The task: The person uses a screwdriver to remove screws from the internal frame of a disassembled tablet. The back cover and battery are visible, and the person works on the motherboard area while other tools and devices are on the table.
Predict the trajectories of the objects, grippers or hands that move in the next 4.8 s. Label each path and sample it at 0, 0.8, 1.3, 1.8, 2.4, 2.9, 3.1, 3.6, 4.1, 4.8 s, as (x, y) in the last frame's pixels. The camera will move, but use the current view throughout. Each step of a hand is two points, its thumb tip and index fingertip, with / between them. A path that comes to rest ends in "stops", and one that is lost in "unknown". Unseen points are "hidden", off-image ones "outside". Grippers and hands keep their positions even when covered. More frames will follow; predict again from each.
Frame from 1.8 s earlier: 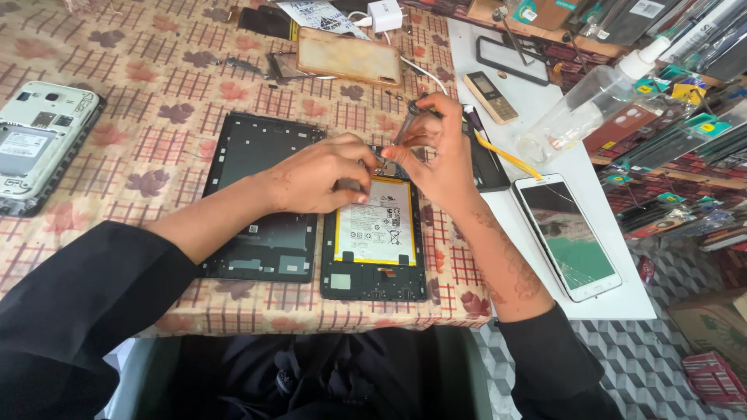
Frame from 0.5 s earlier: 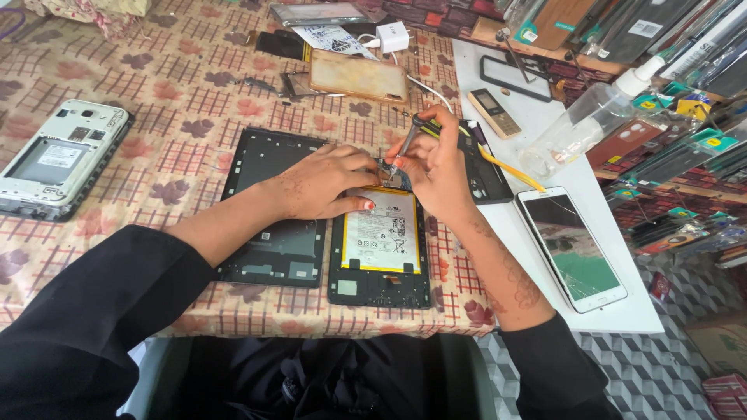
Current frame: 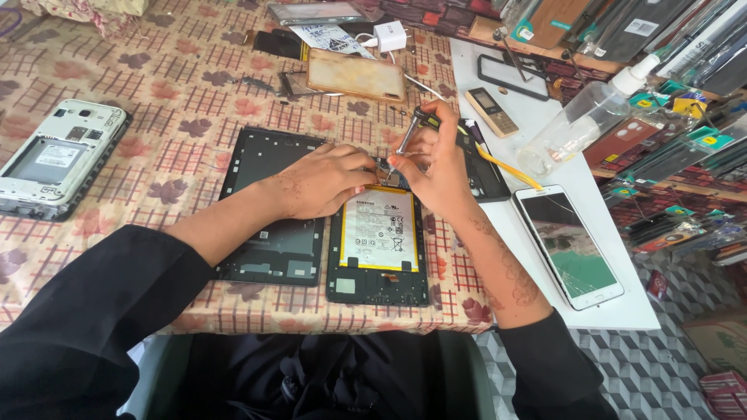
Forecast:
silver precision screwdriver: (405, 141) (400, 160) (397, 159) (399, 158) (437, 132) (449, 130) (447, 132) (444, 133) (438, 133) (433, 130)
left hand: (360, 193)/(376, 183) (361, 194)/(376, 185) (364, 195)/(375, 185) (364, 191)/(371, 180) (361, 186)/(362, 178) stops
right hand: (393, 159)/(424, 109) (389, 176)/(418, 125) (386, 174)/(413, 126) (388, 171)/(417, 124) (423, 136)/(464, 109) (439, 134)/(474, 102) (438, 135)/(470, 102) (435, 139)/(468, 105) (433, 134)/(458, 106) (425, 145)/(447, 99)

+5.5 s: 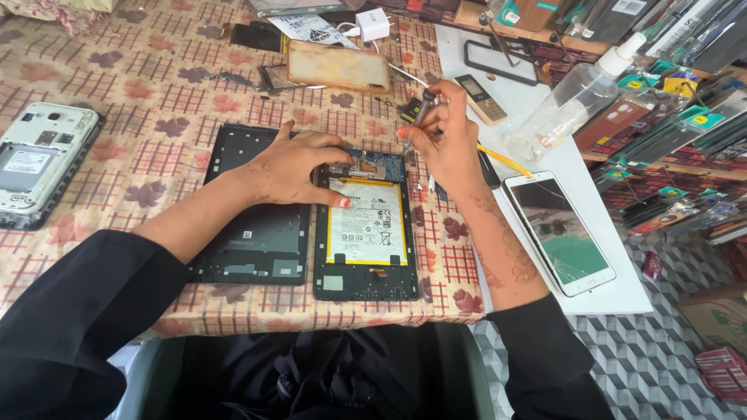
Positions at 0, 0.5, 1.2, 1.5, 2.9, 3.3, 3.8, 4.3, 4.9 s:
left hand: (343, 209)/(347, 162) (339, 213)/(344, 166) (297, 226)/(334, 137) (295, 228)/(329, 141) (313, 185)/(316, 171) (307, 167)/(305, 162) (302, 155)/(303, 147) (308, 158)/(309, 147) (304, 146)/(308, 136)
right hand: (405, 131)/(433, 90) (409, 131)/(437, 95) (408, 135)/(431, 84) (404, 135)/(431, 89) (407, 130)/(434, 85) (411, 126)/(430, 89) (425, 123)/(447, 95) (409, 125)/(439, 97) (422, 120)/(439, 100)

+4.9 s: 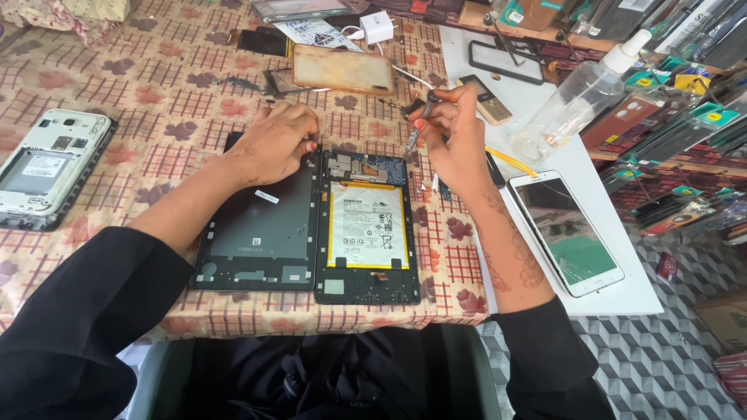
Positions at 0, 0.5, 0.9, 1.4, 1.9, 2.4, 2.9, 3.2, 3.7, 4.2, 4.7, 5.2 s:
silver precision screwdriver: (420, 124) (420, 122) (419, 118) (387, 150) (393, 142) (399, 141) (398, 143) (396, 145) (389, 150) (384, 152) (384, 153) (392, 140)
left hand: (308, 147)/(312, 137) (330, 156)/(331, 150) (357, 207)/(361, 194) (349, 190)/(349, 178) (357, 208)/(353, 197) (360, 203)/(360, 194) (361, 205)/(363, 194) (357, 205)/(365, 193) (349, 179)/(348, 170) (346, 187)/(343, 168) stops
right hand: (424, 120)/(441, 100) (417, 121)/(441, 96) (423, 129)/(438, 86) (383, 161)/(406, 113) (388, 150)/(416, 105) (395, 147)/(426, 100) (393, 153)/(420, 104) (392, 155)/(419, 107) (385, 160)/(410, 111) (381, 164)/(402, 116) (379, 165)/(400, 119) (389, 148)/(418, 104)

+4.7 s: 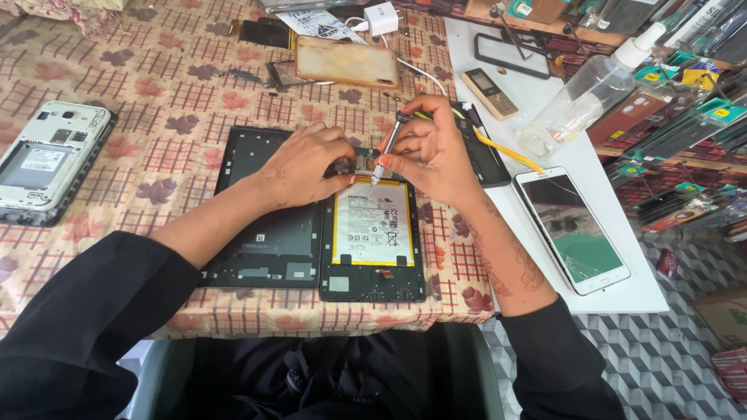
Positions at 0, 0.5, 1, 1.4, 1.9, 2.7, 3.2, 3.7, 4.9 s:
silver precision screwdriver: (389, 148) (398, 135) (397, 117) (396, 118) (391, 118) (378, 114) (381, 111) stops
right hand: (384, 160)/(405, 113) (394, 143)/(425, 98) (390, 124)/(423, 90) (390, 123)/(421, 88) (385, 124)/(413, 90) (372, 117)/(395, 87) (371, 123)/(400, 77) (372, 121)/(395, 76) (375, 119)/(403, 70)

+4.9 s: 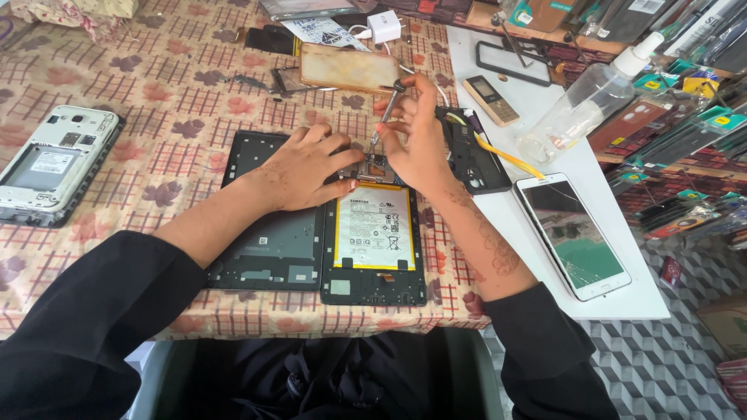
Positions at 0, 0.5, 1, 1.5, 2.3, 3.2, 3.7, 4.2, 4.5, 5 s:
left hand: (353, 189)/(359, 159) (352, 185)/(360, 158) (349, 185)/(357, 157) (350, 183)/(357, 159) (307, 165)/(309, 157) (301, 158)/(320, 157) (311, 164)/(316, 158) (362, 207)/(360, 202) (357, 212)/(356, 206) (368, 215)/(365, 204)
right hand: (378, 124)/(405, 77) (376, 122)/(394, 75) (376, 124)/(390, 85) (374, 122)/(390, 88) (363, 129)/(387, 91) (366, 131)/(394, 92) (371, 130)/(392, 88) (372, 133)/(394, 83) (390, 122)/(422, 72) (389, 125)/(422, 72)

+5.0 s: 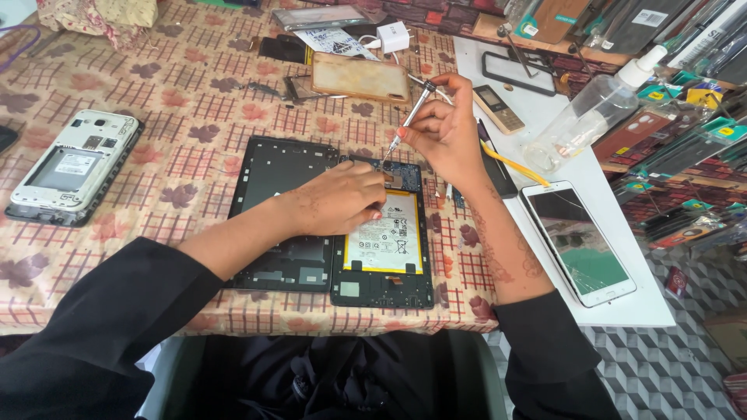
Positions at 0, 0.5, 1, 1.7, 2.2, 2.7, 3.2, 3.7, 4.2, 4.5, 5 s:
silver precision screwdriver: (410, 118) (410, 117) (408, 123) (385, 158) (384, 159) (384, 157) (385, 157) (416, 137) (391, 152) (387, 157) (385, 159)
left hand: (378, 219)/(375, 208) (373, 213)/(372, 204) (373, 215)/(372, 205) (361, 202)/(354, 188) (360, 203)/(356, 187) (361, 204)/(354, 188) (362, 205)/(356, 187) (360, 204)/(369, 187) (358, 207)/(363, 192) stops
right hand: (400, 132)/(433, 81) (403, 133)/(434, 82) (402, 136)/(430, 84) (387, 178)/(393, 121) (386, 177)/(392, 121) (385, 175)/(393, 121) (386, 175)/(393, 119) (411, 152)/(430, 98) (390, 168)/(404, 115) (387, 173)/(399, 119) (385, 176)/(396, 122)

